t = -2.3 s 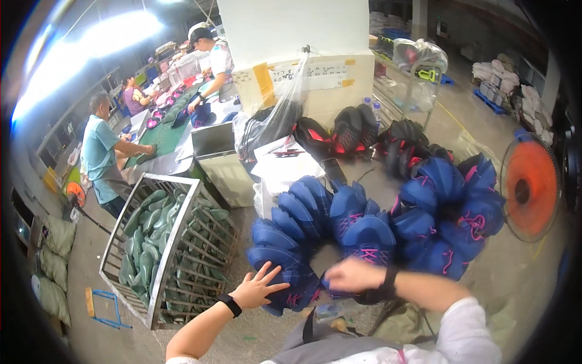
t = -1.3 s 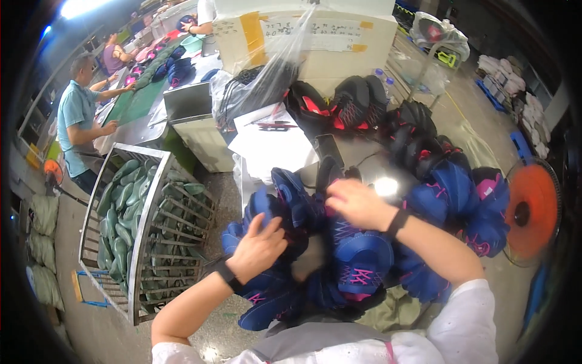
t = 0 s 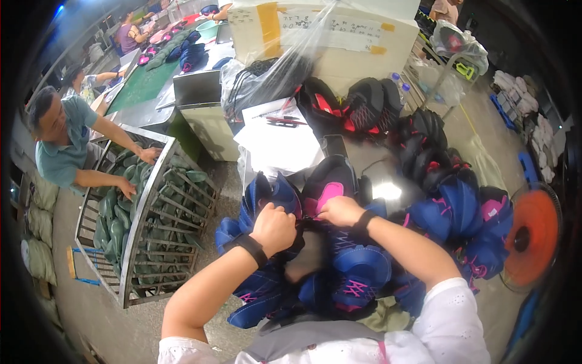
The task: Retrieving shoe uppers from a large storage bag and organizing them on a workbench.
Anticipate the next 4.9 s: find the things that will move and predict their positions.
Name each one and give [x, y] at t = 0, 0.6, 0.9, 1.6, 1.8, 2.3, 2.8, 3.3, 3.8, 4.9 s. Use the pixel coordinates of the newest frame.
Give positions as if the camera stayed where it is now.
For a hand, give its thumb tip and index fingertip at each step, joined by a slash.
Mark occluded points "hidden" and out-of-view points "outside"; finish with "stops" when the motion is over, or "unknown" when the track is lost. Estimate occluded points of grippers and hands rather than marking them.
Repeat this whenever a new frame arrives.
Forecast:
stack of blue shoe uppers: [353, 253] [342, 265] [330, 267] [350, 265] [350, 265] [350, 265] [364, 239] [367, 244] [367, 237] [358, 250]
stack of blue shoe uppers: [255, 241] [256, 249] [251, 252] [276, 242] stops
black cord: hidden hidden hidden [398, 178] [395, 172] [371, 127] hidden hidden hidden hidden
black cord: hidden hidden hidden [312, 181] [300, 174] hidden hidden hidden hidden hidden
left hand: [297, 233]/[290, 227] [309, 217]/[298, 214] [301, 211]/[299, 211] [312, 186]/[311, 187] [305, 179]/[309, 179] [320, 210]/[323, 205] [321, 283]/[327, 253] [294, 310]/[298, 308] [320, 327]/[325, 324] [379, 194]/[371, 191]
right hand: [318, 219]/[322, 218] [334, 190]/[331, 197] [327, 209]/[333, 209] [394, 169]/[393, 171] [317, 196]/[315, 188] [443, 38]/[421, 63] [337, 301]/[332, 281] [355, 290]/[347, 276] [350, 297]/[378, 284] [328, 299]/[360, 293]

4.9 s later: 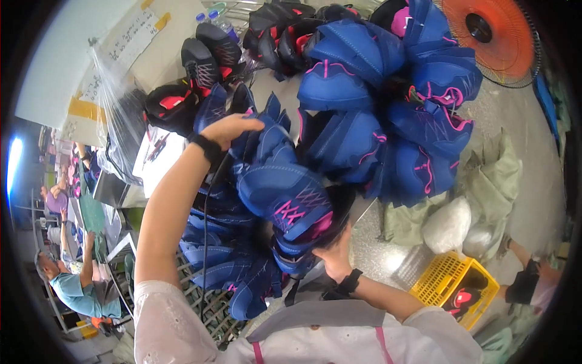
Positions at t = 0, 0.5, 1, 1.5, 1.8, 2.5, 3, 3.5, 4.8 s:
stack of blue shoe uppers: [284, 193] [215, 152] hidden [88, 275] [98, 255] [67, 168] [106, 162] [97, 176] [97, 176]
stack of blue shoe uppers: [223, 250] [223, 250] [223, 250] [223, 250] [223, 250] [223, 250] [223, 250] [223, 250] [122, 342]
left hand: [254, 125]/[254, 126] [120, 168]/[135, 116] unknown
right hand: [309, 252]/[344, 217] [304, 243]/[366, 213] unknown

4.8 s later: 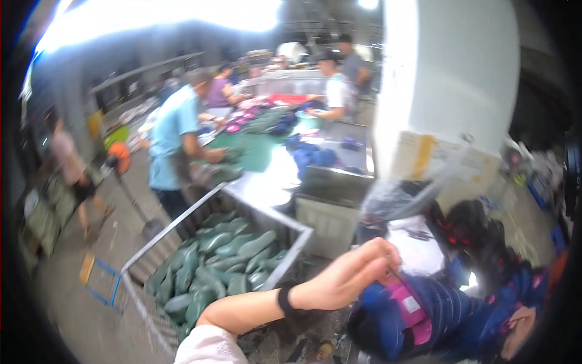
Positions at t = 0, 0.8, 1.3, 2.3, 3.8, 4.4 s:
stack of blue shoe uppers: [427, 314] [105, 357] [83, 318] [83, 202] [198, 115] [199, 122]
black cord: [393, 271] [93, 318] [82, 288] [67, 203] hidden [130, 165]
right hand: [522, 322]/[517, 325] [94, 303]/[96, 306] [80, 282]/[81, 284] [90, 201]/[90, 202] [176, 122]/[177, 124] [123, 167]/[124, 170]

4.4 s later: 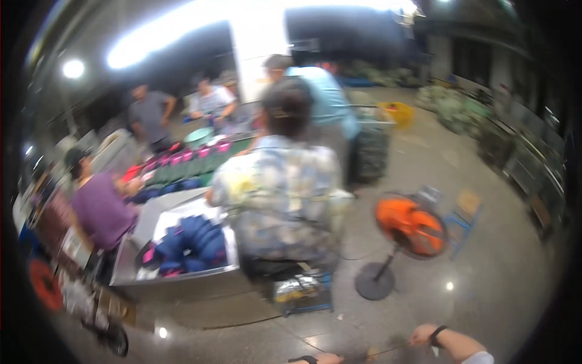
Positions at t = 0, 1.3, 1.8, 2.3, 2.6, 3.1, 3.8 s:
black cord: [387, 348] hidden [445, 141] [430, 118] [405, 111] [366, 95] [305, 73]
left hand: [345, 358]/[344, 357] [461, 208]/[455, 200] [445, 141]/[444, 146] [429, 112]/[430, 114] [400, 101]/[400, 102] [368, 95]/[364, 95] [306, 73]/[304, 72]
right hand: [412, 346]/[411, 343] [474, 195]/[472, 195] [449, 142]/[447, 141] [431, 122]/[430, 124] [414, 117]/[413, 119] [399, 119]/[398, 121] [363, 101]/[362, 103]

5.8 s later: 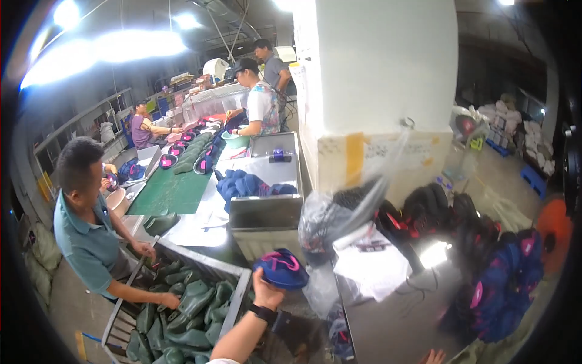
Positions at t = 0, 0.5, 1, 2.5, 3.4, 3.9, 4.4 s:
stack of blue shoe uppers: [491, 287] [491, 287] [487, 274] [417, 321] [429, 329] [422, 327] [463, 324]
stack of blue shoe uppers: [518, 291] [518, 291] [509, 301] [463, 332] [473, 319] [475, 317] [462, 325]
single blue shoe upper with pink laces: [282, 269] [293, 172] hidden hidden hidden hidden hidden
gray cord: hidden hidden hidden hidden [456, 303] [454, 299] [459, 282]
left hand: [261, 265]/[275, 257] [305, 236]/[304, 235] [327, 342]/[326, 342] [380, 349]/[381, 335] [421, 335]/[429, 317] [431, 316]/[428, 312] [466, 244]/[464, 249]
right hand: outside/[435, 349] [455, 350]/[473, 328] [521, 297]/[529, 296] outside [473, 312]/[476, 302] [470, 303]/[467, 296] [453, 299]/[451, 299]

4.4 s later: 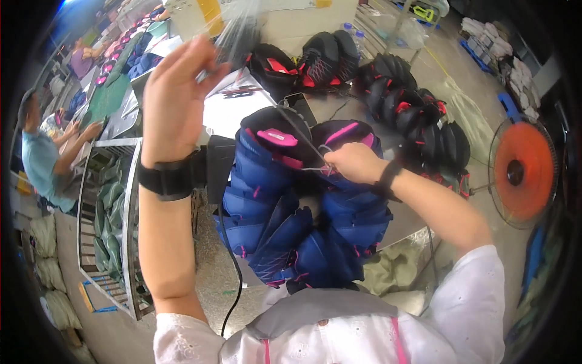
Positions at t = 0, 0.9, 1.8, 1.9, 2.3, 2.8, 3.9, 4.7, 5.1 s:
stack of blue shoe uppers: [262, 200] [247, 196] [260, 178] [260, 178] [257, 195] [257, 200] [253, 207] [227, 222] [185, 177]
stack of blue shoe uppers: [350, 214] [368, 202] [369, 194] [373, 199] [355, 200] [361, 216] [307, 221] stops
gray cord: [300, 132] [352, 121] [418, 99] hidden hidden hidden hidden hidden hidden
left hand: [225, 50]/[239, 61] [299, 131]/[300, 126] [377, 150]/[371, 123] [366, 175]/[367, 145] [280, 273]/[264, 239] [271, 270]/[268, 239] [268, 271]/[228, 244] [210, 282]/[190, 268] [142, 246]/[116, 218]
right hand: [335, 168]/[335, 168] [406, 114]/[402, 111] [467, 95]/[468, 80] [430, 148]/[434, 119] [342, 272]/[323, 251] [307, 274]/[308, 259] [249, 161]/[266, 149] [266, 252]/[286, 203] [234, 201]/[233, 170]

